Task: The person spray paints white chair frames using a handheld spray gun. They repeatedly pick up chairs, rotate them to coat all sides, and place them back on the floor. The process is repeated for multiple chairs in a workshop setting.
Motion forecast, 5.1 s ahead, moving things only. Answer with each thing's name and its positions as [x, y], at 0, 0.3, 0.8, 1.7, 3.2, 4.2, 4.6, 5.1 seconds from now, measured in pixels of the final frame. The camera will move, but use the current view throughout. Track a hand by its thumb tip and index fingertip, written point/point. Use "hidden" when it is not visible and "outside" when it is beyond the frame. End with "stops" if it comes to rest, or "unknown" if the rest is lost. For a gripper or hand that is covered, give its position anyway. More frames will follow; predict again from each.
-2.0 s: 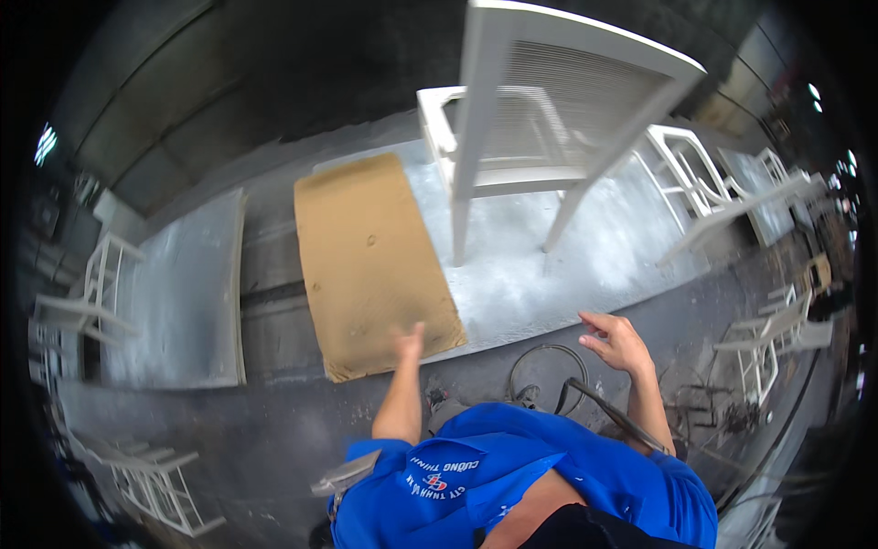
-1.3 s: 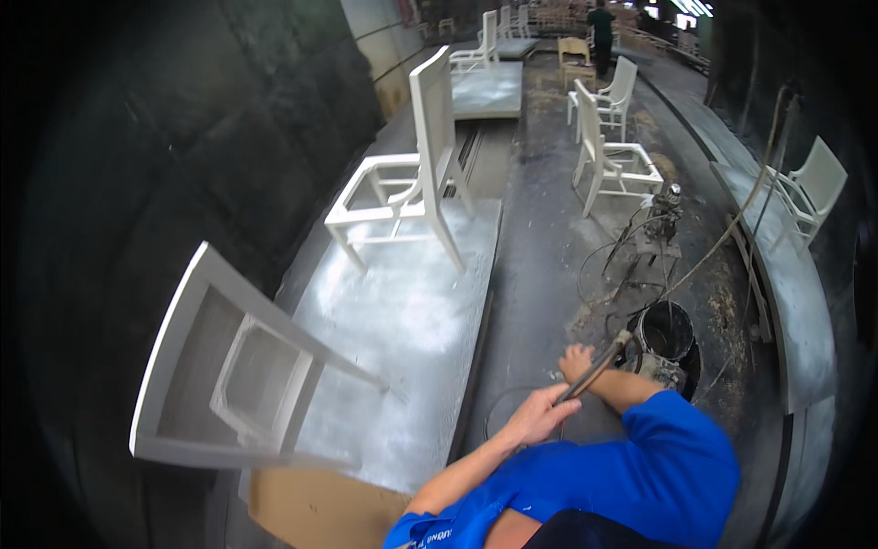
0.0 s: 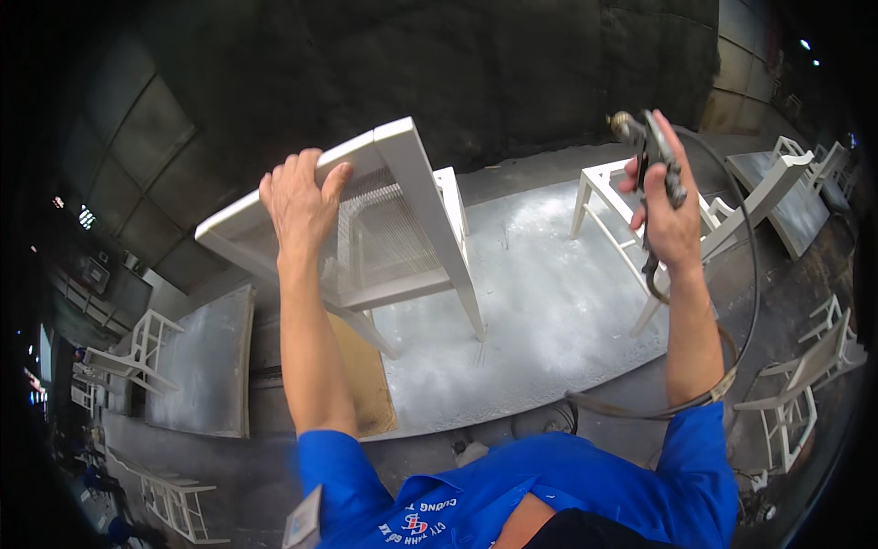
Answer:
white cane-back chair frame: [391, 261] [395, 267] [399, 303] [403, 319] [400, 322] [392, 304] [386, 306] [427, 326]
metal spray gun with hose: [653, 154] [660, 51] [582, 136] [430, 252] [457, 153] [493, 76] [499, 149] [473, 294]
left hand: [351, 165]/[321, 159] [354, 269]/[302, 266] [378, 357]/[310, 338] [415, 425]/[334, 394] [427, 478]/[351, 452] [384, 352]/[319, 332] [401, 356]/[332, 335] [419, 543]/[367, 492]
right hand: [653, 159]/[653, 116] [657, 40]/[640, 17] [580, 156]/[566, 109] [420, 268]/[416, 231] [451, 156]/[442, 130] [501, 66]/[478, 46] [506, 148]/[488, 115] [475, 302]/[454, 280]

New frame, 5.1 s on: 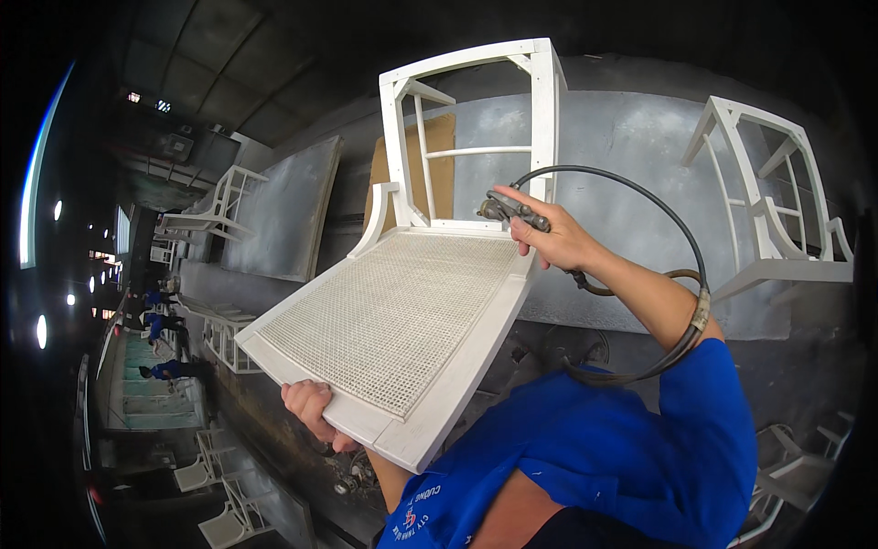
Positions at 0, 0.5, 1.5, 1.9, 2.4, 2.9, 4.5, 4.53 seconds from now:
white cane-back chair frame: [453, 233] [460, 232] [466, 205] [478, 130] [458, 147] [458, 131] stops
metal spray gun with hose: [513, 211] [514, 113] [730, 285] [715, 332] [551, 342] [422, 175] [426, 240] [435, 259]
left hand: [340, 456]/[329, 393] [345, 464]/[333, 405] [250, 264]/[231, 253] [375, 35]/[333, 36] [320, 57]/[348, 20] [393, 335]/[389, 338] [385, 298]/[386, 303] [391, 292]/[391, 295]
right hand: [510, 223]/[497, 188] [503, 118]/[499, 87] [736, 294]/[741, 258] [718, 344]/[734, 313] [529, 359]/[587, 325] [409, 180]/[431, 155] [415, 241]/[435, 208] [424, 260]/[448, 230]

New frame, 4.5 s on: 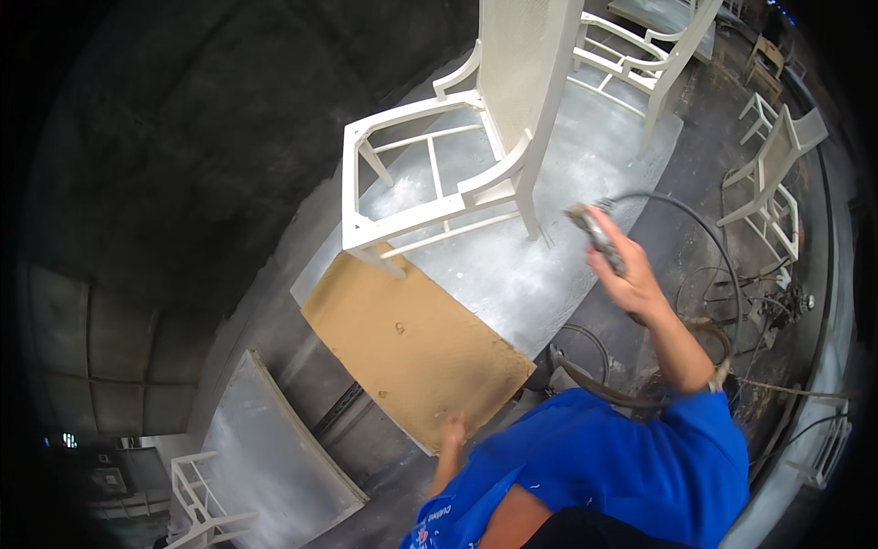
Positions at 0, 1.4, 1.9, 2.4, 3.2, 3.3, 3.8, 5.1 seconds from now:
white cane-back chair frame: [480, 144] [470, 164] [461, 270] [450, 351] [445, 335] [436, 321] [422, 293] [431, 292]
metal spray gun with hose: [598, 237] [615, 284] [571, 318] [551, 347] [520, 390] [518, 399] hidden hidden
left hand: [464, 413]/[464, 417] [223, 6]/[236, 6] unknown
right hand: [585, 255]/[583, 206] [592, 231]/[592, 189] [607, 242]/[602, 225] [617, 339]/[608, 306] [544, 326]/[545, 310] [518, 296]/[526, 287] [466, 224]/[479, 208] [589, 278]/[578, 235]

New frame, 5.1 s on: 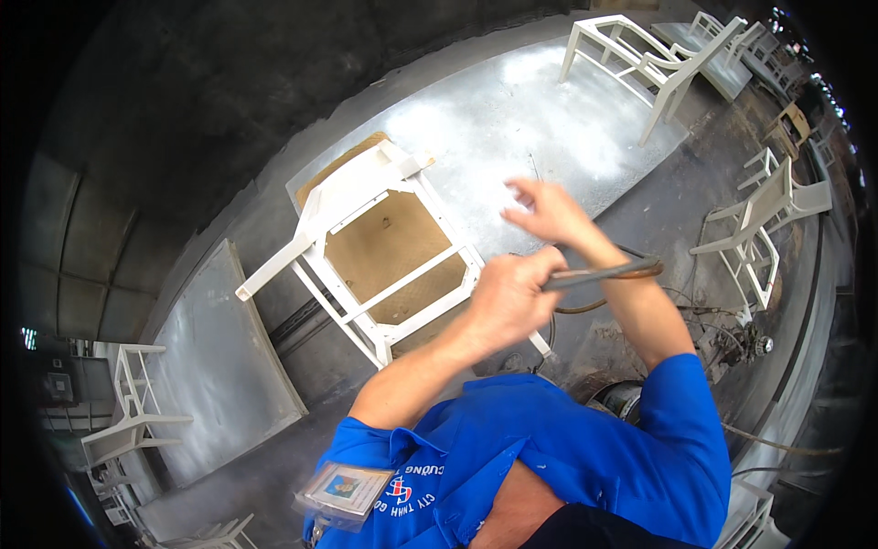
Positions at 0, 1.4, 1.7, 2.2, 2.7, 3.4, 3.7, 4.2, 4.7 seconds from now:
metal spray gun with hose: hidden [675, 389] [706, 407] [750, 70] hidden hidden hidden outside [278, 94]
left hand: [559, 286]/[559, 276] [524, 406]/[534, 402] [530, 422]/[538, 408] [520, 439]/[507, 408] [445, 403]/[421, 372] [463, 349]/[462, 348] [449, 350]/[452, 350] [459, 354]/[463, 359] [442, 371]/[442, 368]
right hand: [508, 224]/[510, 187] [670, 386]/[682, 381] [714, 403]/[707, 393] [803, 119]/[740, 25] unknown

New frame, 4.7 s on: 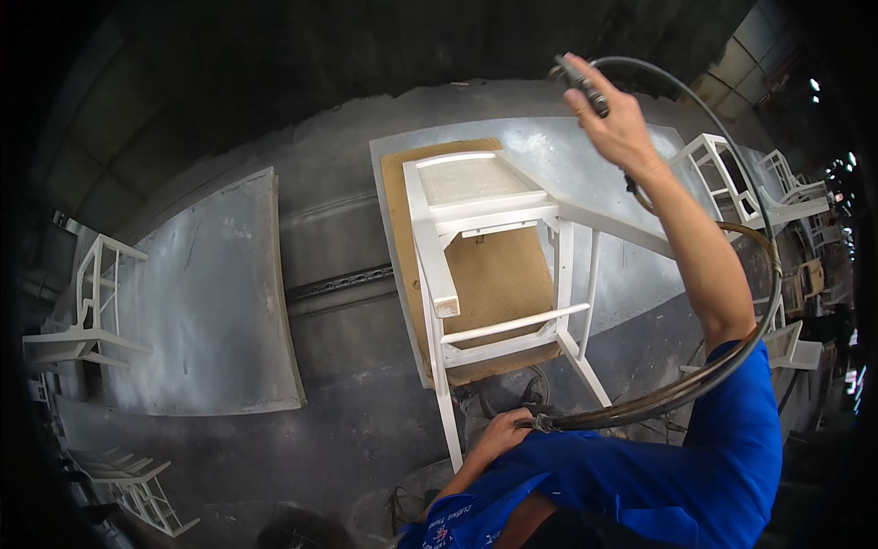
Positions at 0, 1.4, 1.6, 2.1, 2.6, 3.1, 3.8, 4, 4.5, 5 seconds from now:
metal spray gun with hose: [582, 85] [496, 155] [494, 153] [449, 148] [532, 142] [602, 305] [770, 388] [763, 414] [768, 463] [772, 444]
left hand: [534, 424]/[531, 420] [515, 434]/[505, 435] [515, 435]/[505, 437] [512, 441]/[507, 438] [515, 452]/[507, 451] [530, 458]/[521, 458] [523, 385]/[518, 356] [501, 293]/[477, 264] [553, 248]/[541, 214] [477, 215]/[453, 218]
right hand: [566, 89]/[568, 53] [488, 162]/[489, 144] [483, 158]/[486, 142] [437, 156]/[444, 144] [519, 154]/[522, 123] [596, 320]/[599, 277] [776, 405]/[774, 375] [769, 428]/[762, 407] [776, 470]/[772, 455] [782, 449]/[773, 437]

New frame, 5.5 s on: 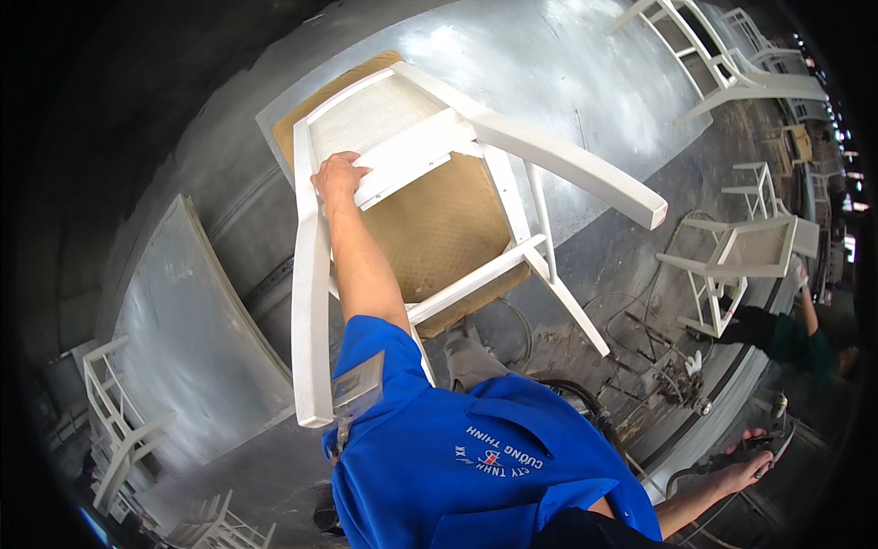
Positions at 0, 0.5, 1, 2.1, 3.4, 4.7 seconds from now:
metal spray gun with hose: [768, 439] [751, 466] [735, 490] [751, 469] [774, 365] [786, 346]
left hand: [371, 165]/[355, 153] [439, 125]/[429, 113] [430, 125]/[437, 109] [498, 101]/[490, 95] [378, 196]/[332, 188] [467, 183]/[435, 161]
right hand: [771, 455]/[769, 432] [751, 479]/[748, 458] [739, 502]/[737, 482] [754, 478]/[755, 461] [782, 369]/[772, 357] [795, 354]/[784, 336]

